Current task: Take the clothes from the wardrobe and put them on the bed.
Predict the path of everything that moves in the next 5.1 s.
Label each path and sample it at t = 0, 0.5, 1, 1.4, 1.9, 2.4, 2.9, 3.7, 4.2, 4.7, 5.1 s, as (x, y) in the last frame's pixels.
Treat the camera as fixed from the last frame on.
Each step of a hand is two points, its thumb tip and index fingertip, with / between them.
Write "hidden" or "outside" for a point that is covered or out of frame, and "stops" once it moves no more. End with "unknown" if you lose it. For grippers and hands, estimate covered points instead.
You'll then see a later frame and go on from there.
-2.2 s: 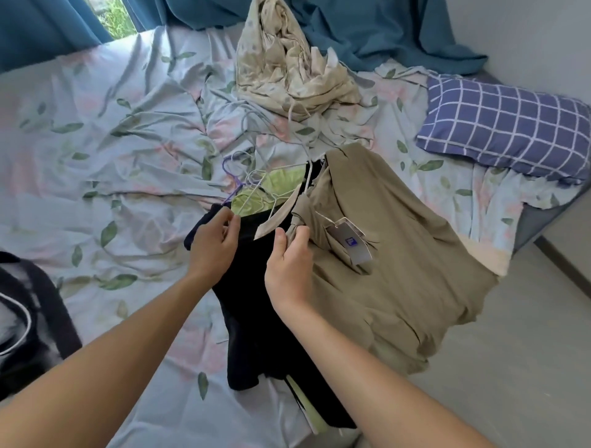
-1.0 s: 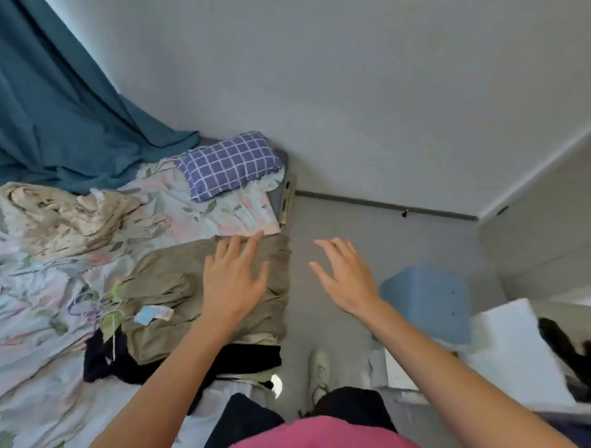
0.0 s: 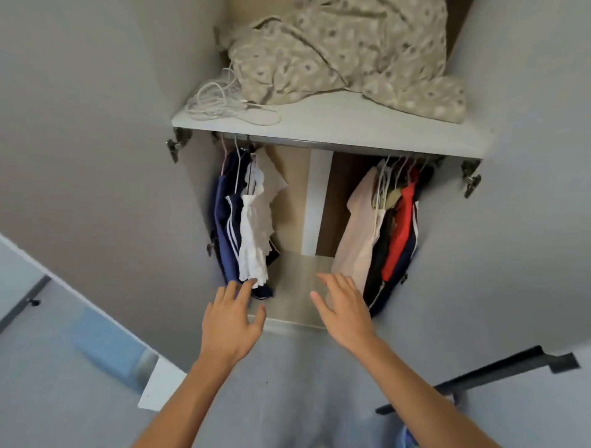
white scalloped top: (257, 222) (257, 222) (257, 222) (262, 233) (275, 238) (298, 234) (284, 240) (287, 254) (206, 381) outside outside
pink cat-print T-shirt: (358, 231) (358, 231) (358, 231) (346, 241) (340, 247) (328, 251) (317, 236) (326, 282) (251, 355) outside outside
left hand: (262, 305)/(254, 283) (274, 241)/(269, 226) (253, 211)/(246, 199) (250, 211)/(246, 206) (272, 215)/(271, 209) (292, 207)/(290, 202) (295, 186)/(297, 191) (285, 231)/(275, 247) (186, 366)/(186, 389) outside outside
right hand: (315, 290)/(319, 276) (345, 229)/(351, 214) (346, 225)/(357, 215) (361, 227)/(368, 213) (344, 215)/(351, 206) (333, 201)/(336, 211) (328, 187)/(329, 197) (318, 230)/(324, 247) (233, 337)/(248, 354) outside outside

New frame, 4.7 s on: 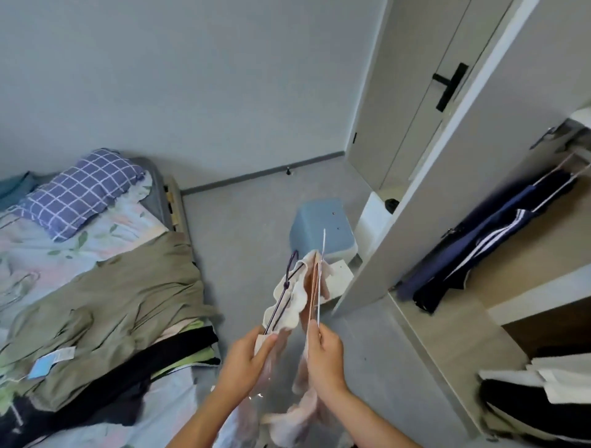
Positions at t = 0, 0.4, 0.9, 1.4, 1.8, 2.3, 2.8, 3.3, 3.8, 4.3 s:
white scalloped top: (272, 342) (163, 340) (131, 236) (87, 272) (54, 352) (14, 400) outside outside hidden hidden
pink cat-print T-shirt: (309, 351) (220, 330) (175, 250) (139, 249) (119, 290) (76, 313) (65, 317) (65, 317) (65, 317) hidden
left hand: (276, 334)/(273, 346) (163, 316)/(164, 335) (126, 249)/(132, 259) (76, 291)/(80, 301) (34, 366)/(37, 373) outside outside (97, 205)/(98, 193) (387, 216)/(390, 200) (575, 288)/(570, 272)
right hand: (313, 323)/(314, 345) (218, 287)/(227, 303) (172, 221)/(182, 227) (111, 249)/(126, 259) (69, 324)/(81, 326) outside (0, 344)/outside (150, 213)/(150, 199) (418, 246)/(423, 232) outside

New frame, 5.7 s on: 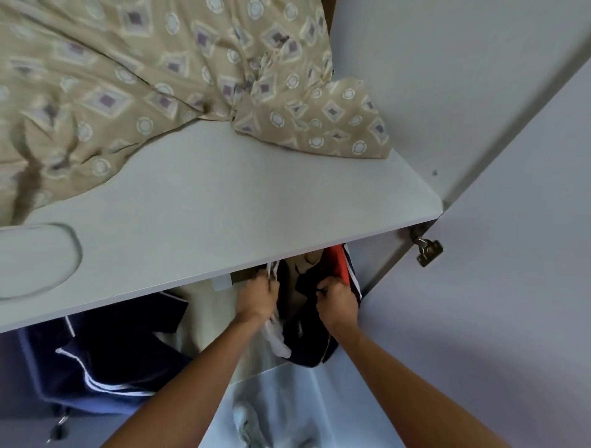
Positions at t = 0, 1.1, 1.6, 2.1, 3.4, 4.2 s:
cream top: (273, 319) (180, 359) (197, 348) (193, 377) hidden hidden
khaki and black jacket: (307, 319) (245, 343) (255, 336) (251, 368) outside hidden
left hand: (271, 279)/(268, 284) (161, 290)/(170, 307) (161, 300)/(169, 325) (171, 409)/(182, 444) unknown
right hand: (323, 294)/(320, 286) (249, 284)/(253, 279) (240, 285)/(239, 288) (245, 360)/(241, 363) unknown

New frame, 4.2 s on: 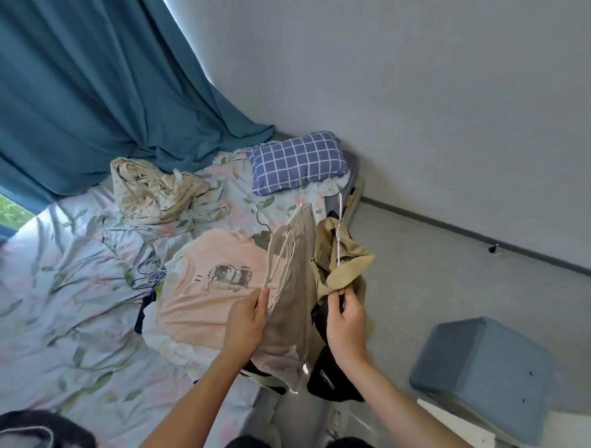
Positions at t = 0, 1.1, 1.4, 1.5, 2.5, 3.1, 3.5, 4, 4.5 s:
cream top: (291, 305) (189, 329) (176, 349) stops
khaki and black jacket: (337, 309) (271, 267) (272, 271) (267, 273) (247, 279) stops
left hand: (265, 288)/(258, 314) (143, 283)/(142, 293) (116, 311)/(120, 306) (108, 317)/(110, 313) (394, 346)/(397, 318) unknown
right hand: (333, 291)/(325, 287) (166, 260)/(168, 264) (156, 271)/(160, 272) (144, 266)/(147, 267) (462, 415)/(476, 400) unknown

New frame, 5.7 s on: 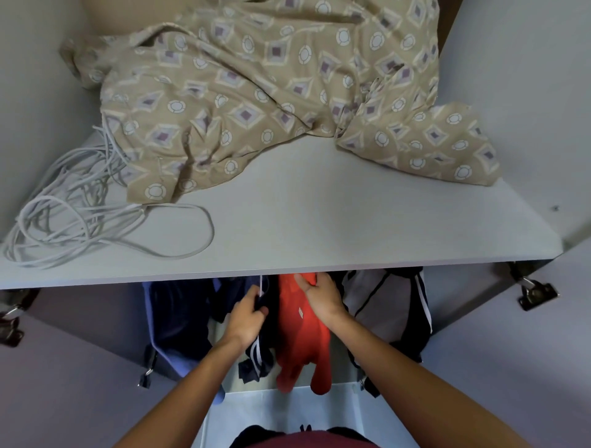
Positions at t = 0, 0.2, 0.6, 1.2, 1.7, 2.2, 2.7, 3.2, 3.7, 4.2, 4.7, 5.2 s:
navy shorts with white stripes: (257, 328) (265, 340) (268, 360) (242, 403) outside outside outside outside hidden hidden outside outside
red polo shirt: (303, 328) (306, 337) (309, 336) (304, 447) outside outside hidden hidden hidden hidden hidden hidden
left hand: (265, 312)/(266, 301) (270, 289)/(258, 298) (267, 296)/(246, 317) outside outside unknown
right hand: (296, 272)/(301, 269) (296, 265)/(296, 257) (299, 287)/(294, 279) (288, 441)/outside outside unknown

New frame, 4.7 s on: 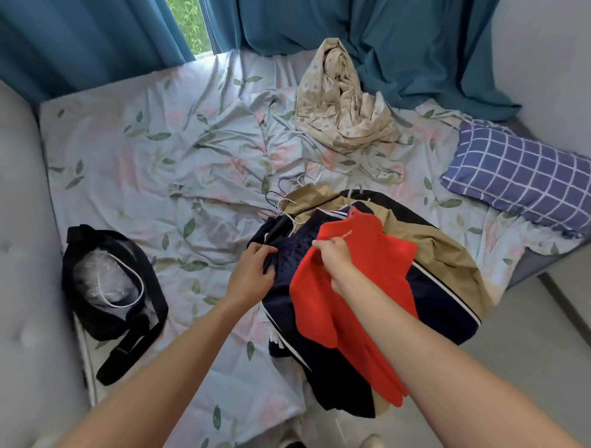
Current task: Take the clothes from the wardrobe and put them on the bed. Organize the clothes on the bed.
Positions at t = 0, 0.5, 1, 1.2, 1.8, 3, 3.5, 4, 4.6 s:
navy shorts with white stripes: (295, 309) (443, 318) (443, 318) (443, 318) hidden hidden hidden hidden hidden
left hand: (270, 266)/(275, 250) (353, 304)/(360, 272) outside outside unknown
right hand: (312, 244)/(318, 242) (421, 333)/(434, 305) outside unknown

